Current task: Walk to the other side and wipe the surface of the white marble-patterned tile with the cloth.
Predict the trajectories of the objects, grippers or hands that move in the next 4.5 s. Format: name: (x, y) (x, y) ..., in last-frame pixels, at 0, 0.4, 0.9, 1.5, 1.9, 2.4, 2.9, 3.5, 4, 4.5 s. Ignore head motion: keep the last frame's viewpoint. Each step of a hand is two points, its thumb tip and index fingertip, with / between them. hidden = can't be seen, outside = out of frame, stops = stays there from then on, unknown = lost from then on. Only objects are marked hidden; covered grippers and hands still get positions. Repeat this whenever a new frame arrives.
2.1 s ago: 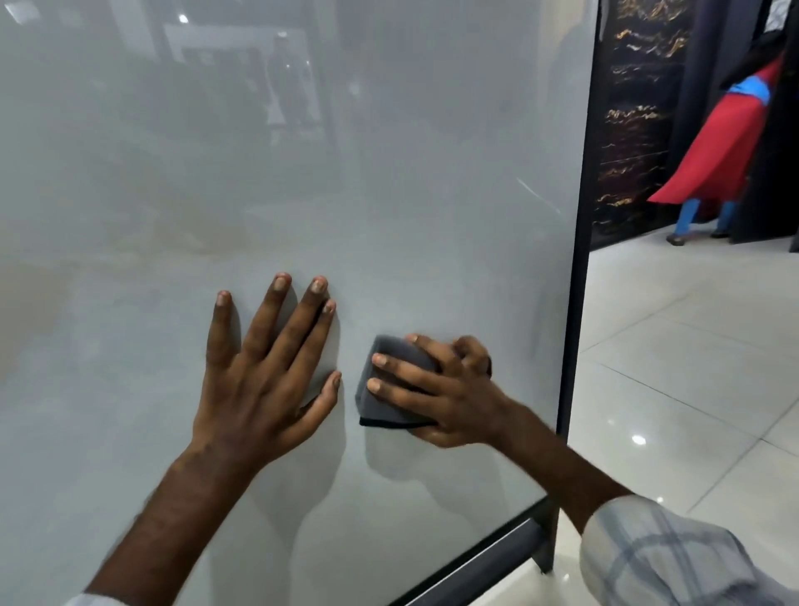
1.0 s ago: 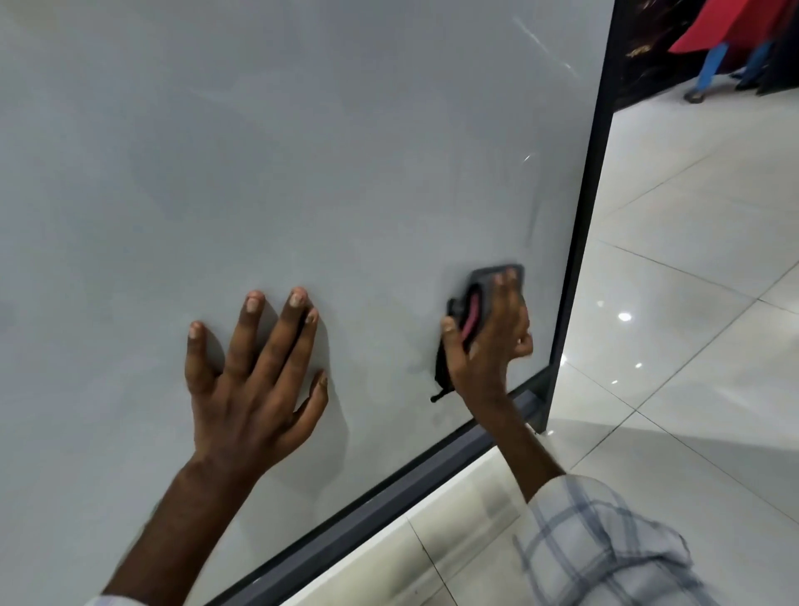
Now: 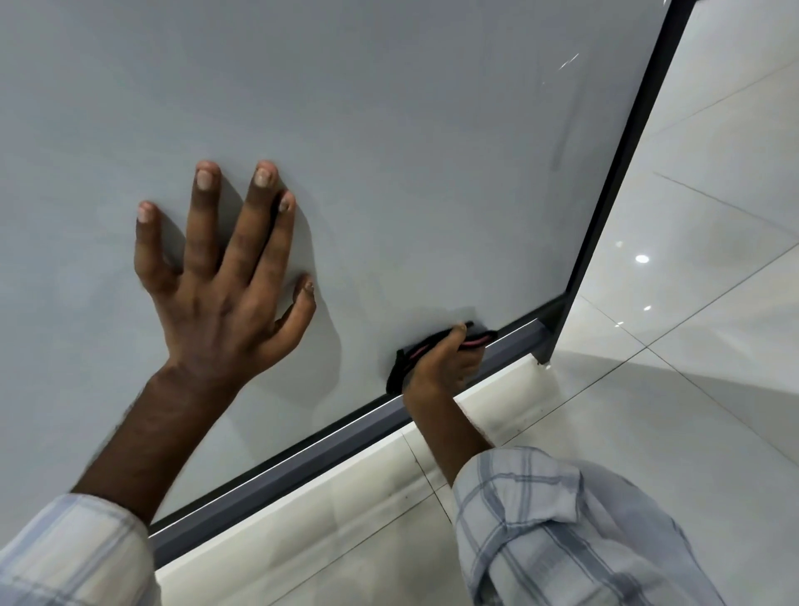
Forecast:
folded gray cloth: (437, 352) (355, 383) (353, 257) (358, 199) outside outside outside hidden hidden hidden
left hand: (293, 268)/(259, 190) (297, 268)/(264, 189) (221, 211)/(135, 93) (214, 211)/(156, 112) (142, 77)/outside (94, 34)/outside unknown
right hand: (457, 324)/(472, 339) (424, 349)/(419, 360) (304, 280)/(333, 209) (303, 231)/(333, 148) outside outside outside unknown

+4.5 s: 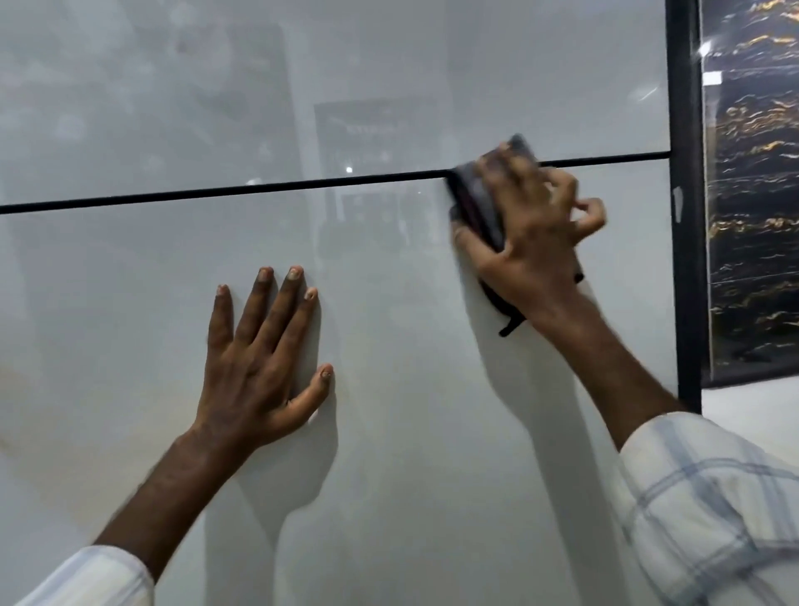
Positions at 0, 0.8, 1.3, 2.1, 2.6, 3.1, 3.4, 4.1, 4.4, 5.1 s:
folded gray cloth: (504, 219) (432, 217) (318, 268) (375, 247) (426, 264) (414, 355) (359, 455) (353, 587) (490, 486) outside
left hand: (323, 354)/(300, 285) (325, 357)/(304, 286) (232, 359)/(215, 289) (222, 388)/(224, 324) (211, 438)/(207, 367) (228, 473)/(220, 403) (249, 526)/(247, 455) (250, 537)/(247, 467) outside/(270, 549) outside/(266, 587)
right hand: (462, 226)/(486, 163) (394, 231)/(406, 173) (296, 290)/(279, 238) (340, 244)/(371, 184) (390, 238)/(438, 190) (393, 350)/(411, 301) (329, 472)/(341, 415) (334, 589)/(344, 534) (467, 458)/(539, 447) outside

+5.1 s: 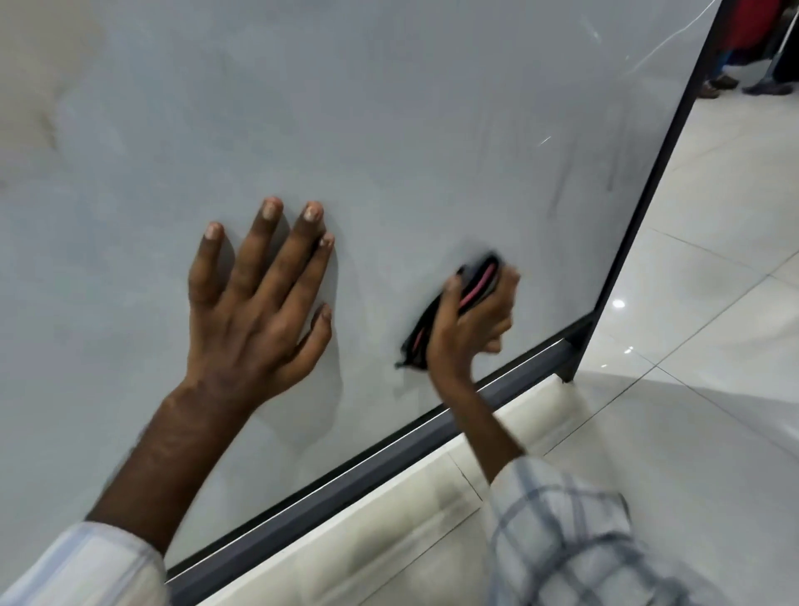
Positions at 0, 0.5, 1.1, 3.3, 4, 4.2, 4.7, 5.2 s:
folded gray cloth: (456, 306) (497, 319) (465, 302) (423, 399) (303, 252) (369, 347) (370, 354) (383, 162)
left hand: (317, 310)/(311, 242) (314, 362)/(307, 306) (313, 364)/(306, 305) (323, 360)/(302, 304) (197, 412)/(158, 348) (203, 423)/(168, 354) (121, 340)/(46, 237) (93, 279)/(23, 149)
right hand: (443, 291)/(491, 278) (507, 291)/(518, 298) (476, 273)/(509, 273) (455, 370)/(442, 362) (266, 265)/(342, 215) (355, 331)/(415, 313) (404, 328)/(420, 338) (346, 133)/(424, 86)

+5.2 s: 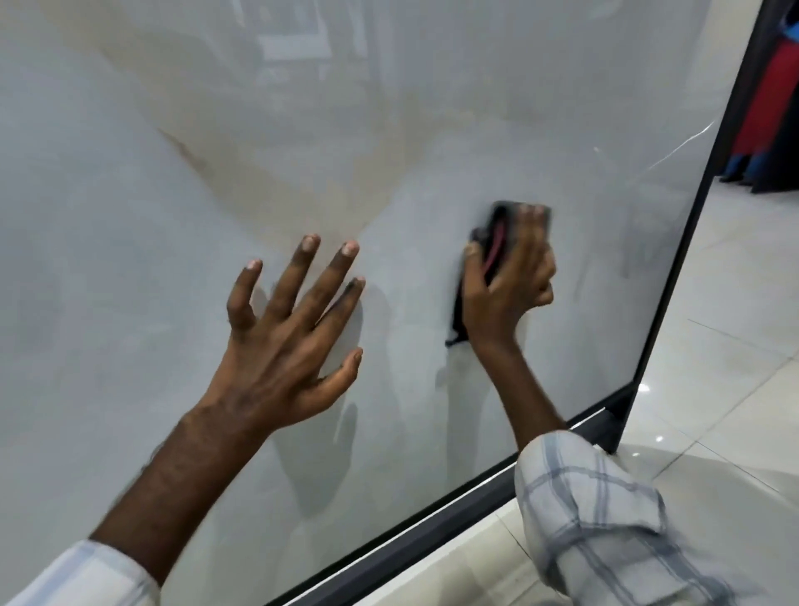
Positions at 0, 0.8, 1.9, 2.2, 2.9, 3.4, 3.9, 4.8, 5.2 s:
folded gray cloth: (499, 259) (434, 188) outside outside outside outside outside (397, 124) (491, 129)
left hand: (348, 324)/(341, 252) (321, 188)/(299, 81) (297, 37)/outside (300, 37)/outside (303, 103)/outside (186, 67)/outside (188, 72)/outside (260, 296)/(218, 211) (278, 341)/(247, 266)
right hand: (482, 242)/(527, 215) (404, 209)/(418, 129) outside outside outside outside outside (341, 181)/(353, 94) (430, 152)/(472, 85)

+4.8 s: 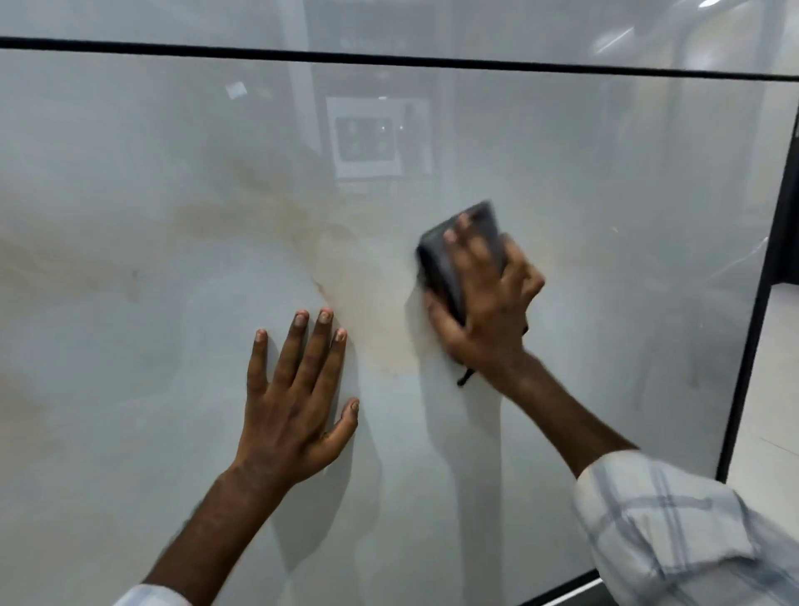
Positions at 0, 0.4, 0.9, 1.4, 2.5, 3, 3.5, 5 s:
folded gray cloth: (468, 272) (541, 275) (521, 360) (526, 490) (430, 486) (474, 507) (399, 530) (429, 540)
left hand: (348, 392)/(331, 327) (355, 430)/(343, 367) (355, 434)/(341, 377) (380, 504)/(364, 447) unknown
right hand: (422, 309)/(437, 252) (492, 288)/(526, 244) (491, 350)/(531, 318) (527, 476)/(564, 471) (401, 496)/(428, 454) (452, 499)/(493, 476) (381, 501)/(446, 492) (406, 531)/(458, 513)

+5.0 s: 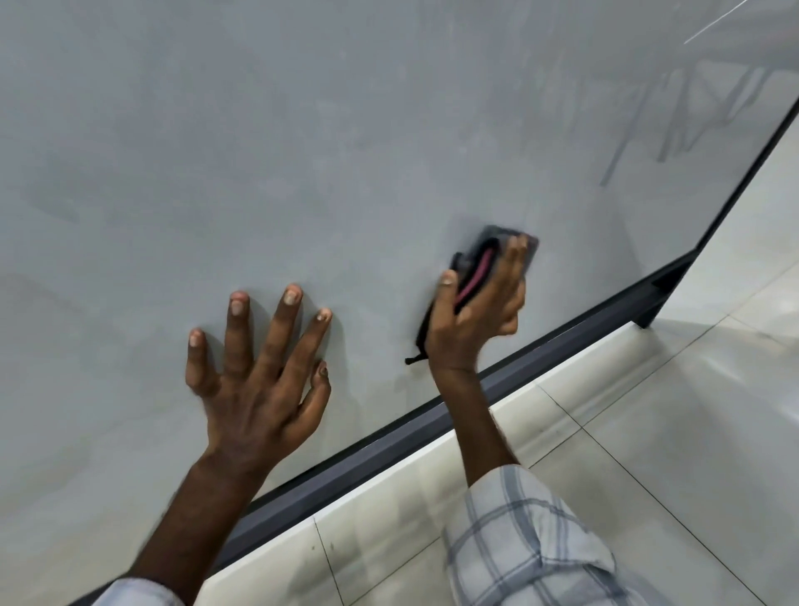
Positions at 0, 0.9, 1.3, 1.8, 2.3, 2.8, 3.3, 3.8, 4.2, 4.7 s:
folded gray cloth: (479, 282) (503, 264) (455, 116) outside outside outside hidden hidden hidden hidden
left hand: (310, 354)/(309, 302) (301, 230)/(276, 124) outside unknown
right hand: (454, 276)/(510, 252) (511, 233)/(555, 231) (400, 151)/(427, 45) outside outside outside unknown

